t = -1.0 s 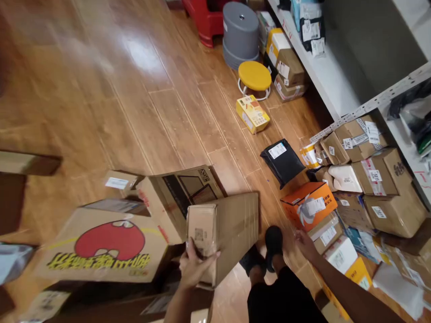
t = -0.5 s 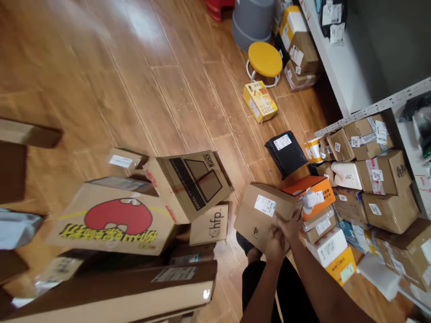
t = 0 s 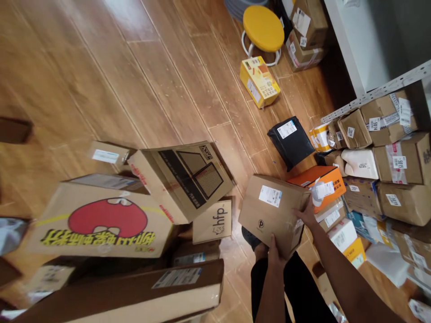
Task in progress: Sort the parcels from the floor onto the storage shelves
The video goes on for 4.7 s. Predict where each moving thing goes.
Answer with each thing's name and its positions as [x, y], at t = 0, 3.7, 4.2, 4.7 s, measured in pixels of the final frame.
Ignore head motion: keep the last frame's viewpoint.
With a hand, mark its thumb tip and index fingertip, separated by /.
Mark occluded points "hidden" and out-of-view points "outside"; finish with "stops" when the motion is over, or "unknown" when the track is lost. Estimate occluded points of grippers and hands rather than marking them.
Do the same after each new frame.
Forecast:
brown cardboard box with round P logo: [273, 214] [165, 55] [181, 65] [197, 73]
low yellow stool with white ring base: [263, 33] outside outside outside
left hand: [272, 233]/[277, 232] [181, 65]/[162, 66] unknown
right hand: [289, 209]/[309, 193] [180, 18]/[194, 27] [229, 53]/[238, 58] [230, 45]/[236, 48]

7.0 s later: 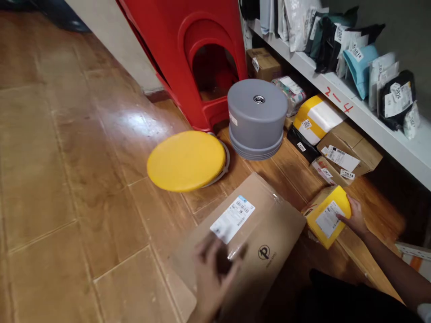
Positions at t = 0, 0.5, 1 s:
brown cardboard box with round P logo: [246, 242] [232, 209] [243, 205]
small yellow parcel box: [328, 217] [318, 216] [302, 221]
left hand: [236, 258]/[223, 239] [243, 256]/[254, 238] [245, 259]/[245, 242]
right hand: [335, 212]/[344, 195] [324, 213]/[335, 196] unknown

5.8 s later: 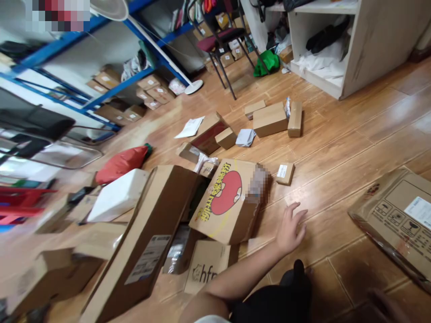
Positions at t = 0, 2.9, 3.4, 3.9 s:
cardboard box with red cartoon and yellow lettering: [229, 199] hidden hidden outside

